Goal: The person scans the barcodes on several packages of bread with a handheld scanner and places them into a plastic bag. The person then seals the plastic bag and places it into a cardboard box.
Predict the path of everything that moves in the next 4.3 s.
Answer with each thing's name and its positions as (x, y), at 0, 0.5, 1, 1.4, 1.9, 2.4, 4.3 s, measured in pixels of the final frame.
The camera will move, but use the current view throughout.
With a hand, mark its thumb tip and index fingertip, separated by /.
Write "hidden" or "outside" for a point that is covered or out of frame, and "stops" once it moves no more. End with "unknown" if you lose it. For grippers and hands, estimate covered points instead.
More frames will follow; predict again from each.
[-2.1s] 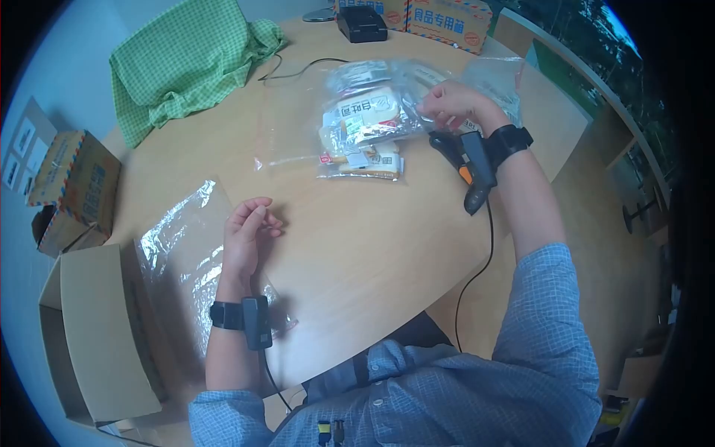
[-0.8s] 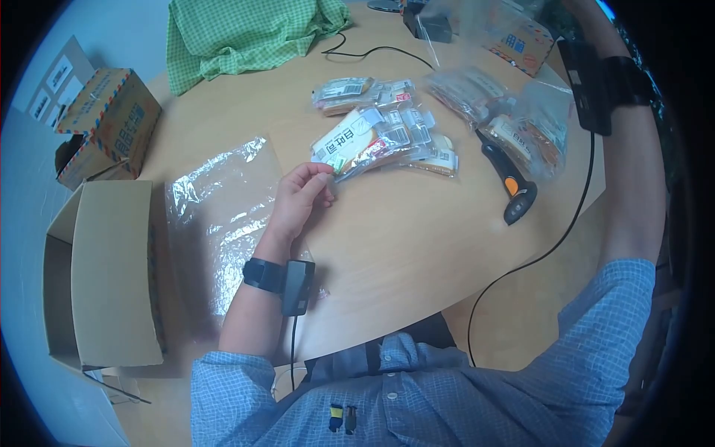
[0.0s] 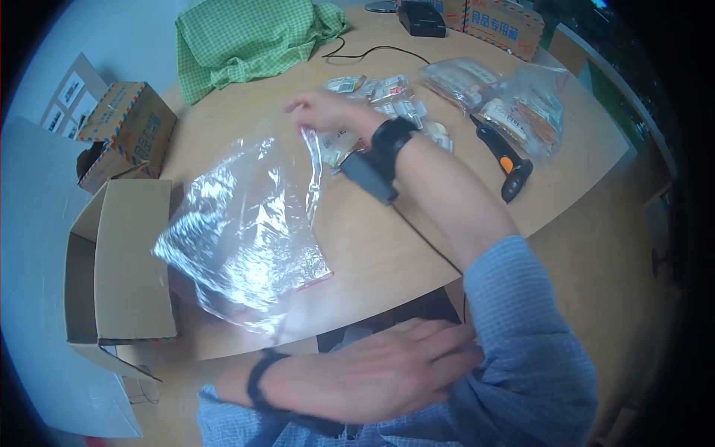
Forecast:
clear zip bag: (248, 229) (242, 212) (246, 208) (259, 206) (252, 210) stops
clear zip bag: (527, 110) (527, 110) (527, 110) (527, 110) (527, 110) (512, 96) hidden
bread packet with green sticker: (338, 148) (341, 143) (374, 137) (362, 143) stops
left hand: (434, 384)/(466, 342) (266, 219)/(251, 191) (269, 204)/(252, 186) (297, 161)/(286, 142) (289, 174)/(283, 163) (291, 178)/(285, 165) unknown
right hand: (287, 117)/(281, 111) (351, 139)/(340, 110) (410, 146)/(396, 116) (406, 126)/(401, 101) (572, 127)/(567, 129) (540, 91)/(537, 94) unknown

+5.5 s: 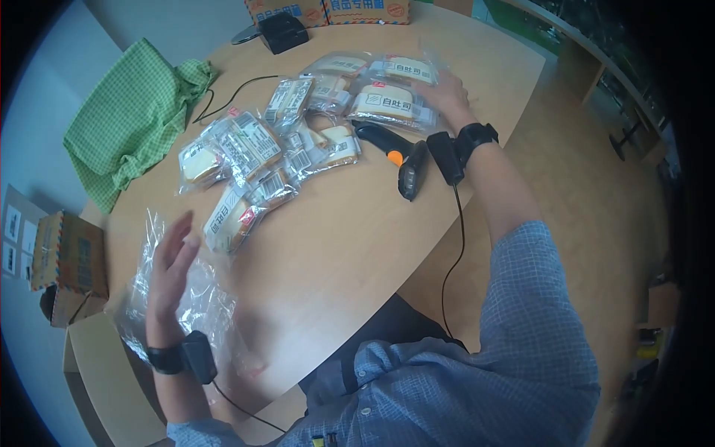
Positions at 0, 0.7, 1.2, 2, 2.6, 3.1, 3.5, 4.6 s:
clear zip bag: (393, 95) (373, 30) (225, 170) (226, 181) (231, 208) (245, 193) (256, 134) hidden
wrapped white bread slice: (389, 104) (324, 128) (271, 153) (282, 160) (296, 194) (285, 189) (254, 111) (259, 294)
wrapped white bread slice: (402, 69) (320, 88) (253, 113) (259, 114) (273, 142) (232, 147) (219, 107) (222, 130)
wrapped white bread slice: hidden hidden (290, 189) (296, 200) (310, 230) (308, 218) (306, 102) (316, 243)
left hand: (196, 240)/(190, 216) (191, 241)/(191, 231) (188, 242)/(191, 234) (198, 242)/(199, 236) (205, 245)/(203, 238) (209, 245)/(207, 239) (208, 242)/(207, 234) unknown
right hand: (427, 82)/(440, 77) outside (237, 92)/(251, 98) (294, 124)/(292, 130) (308, 148)/(322, 144) (296, 154)/(303, 160) (237, 18)/(249, 22) unknown

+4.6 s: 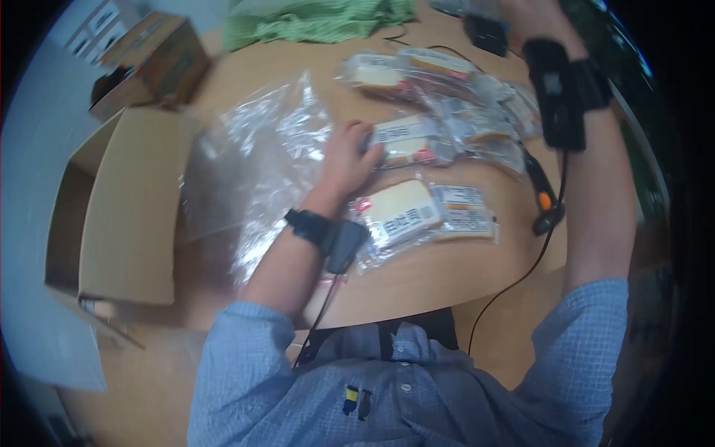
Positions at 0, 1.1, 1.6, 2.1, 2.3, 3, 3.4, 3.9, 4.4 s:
black and orange barcode scanner: (544, 198) (544, 198) (544, 198) (583, 194) (597, 205) (603, 223) (596, 241) stops
clear zip bag: hidden (262, 192) (262, 175) (243, 178) stops
clear zip bag: (527, 111) (527, 111) (527, 111) (546, 109) (564, 137) (564, 137) (548, 130) (570, 133) (579, 138)
bread packet with green sticker: hidden hidden (413, 141) (413, 141) (413, 141) (426, 128) (414, 123) stops
wrapped white bread slice: (399, 215) (399, 215) (399, 215) (405, 213) (422, 191) (446, 182) stops
wrapped white bread slice: (438, 67) (438, 67) (438, 67) (438, 67) (438, 67) (384, 76) (372, 76) stops
wrapped white bread slice: (460, 212) (460, 212) (460, 212) (461, 214) (471, 202) (496, 206) stops

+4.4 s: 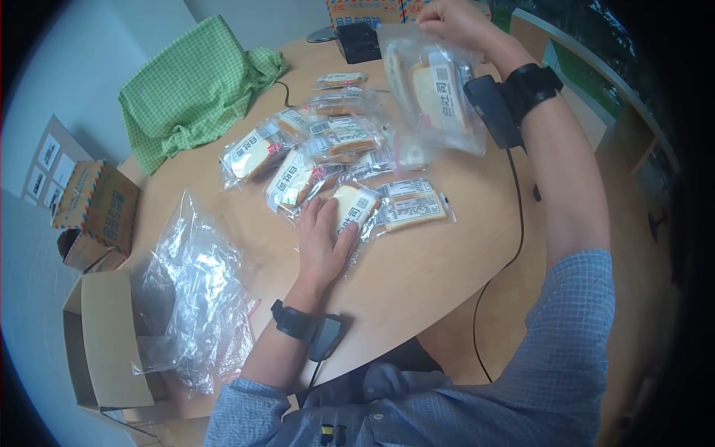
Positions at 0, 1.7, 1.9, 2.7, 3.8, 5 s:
clear zip bag: (436, 92) hidden (345, 63) (169, 300) (189, 291) (181, 269)

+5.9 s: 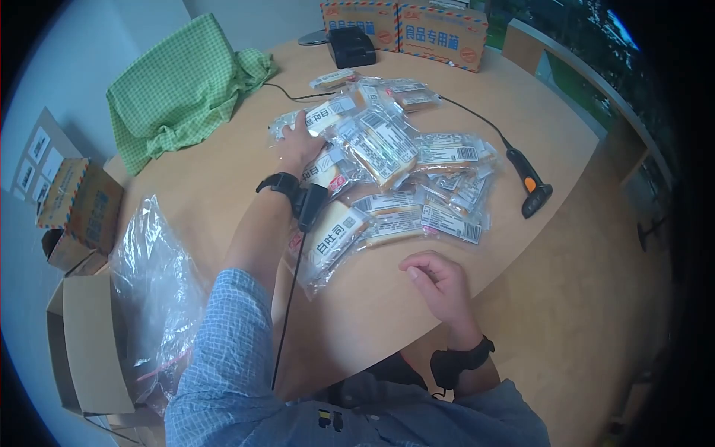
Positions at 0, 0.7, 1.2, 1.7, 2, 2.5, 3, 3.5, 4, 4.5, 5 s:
wrapped white bread slice: (333, 238) (335, 236) (365, 201) stops
wrapped white bread slice: (333, 79) (333, 79) (333, 79) (333, 79) (320, 82) (326, 83) (321, 88) (318, 94) (315, 97) hidden hidden
wrapped white bread slice: (380, 145) (402, 135) stops
left hand: (329, 134)/(300, 112) (311, 271)/(296, 221) (305, 174)/(297, 171) (285, 184)/(288, 184) (288, 184)/(290, 183) stops
right hand: (410, 270)/(406, 265) (405, 262)/(400, 258) (412, 257)/(404, 255) (365, 64)/(365, 62) (339, 77)/(339, 76) (337, 95)/(342, 91) (332, 91)/(331, 77) (330, 87)/(330, 70) (313, 87)/(310, 69) (303, 84)/(302, 71) (339, 118)/(334, 105)

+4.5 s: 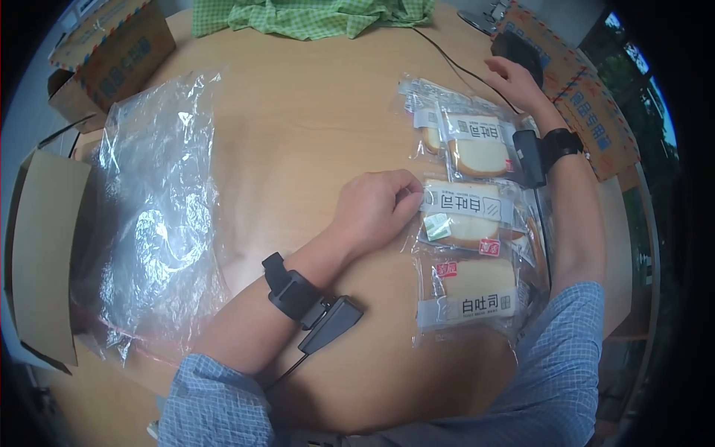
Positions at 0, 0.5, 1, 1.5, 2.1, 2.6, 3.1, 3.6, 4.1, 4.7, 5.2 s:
black and orange barcode scanner: (581, 344) (581, 344) (581, 344) (581, 344) (581, 344) (581, 344) (606, 321) (668, 266) hidden outside outside
left hand: (417, 197)/(413, 193) (415, 197)/(409, 193) (507, 418)/(494, 405) unknown
right hand: (485, 77)/(488, 60) (537, 193)/(539, 167) (490, 365)/(498, 355) (484, 355)/(485, 347) (598, 331)/(602, 319) (597, 313)/(601, 305) (610, 292)/(617, 294) unknown

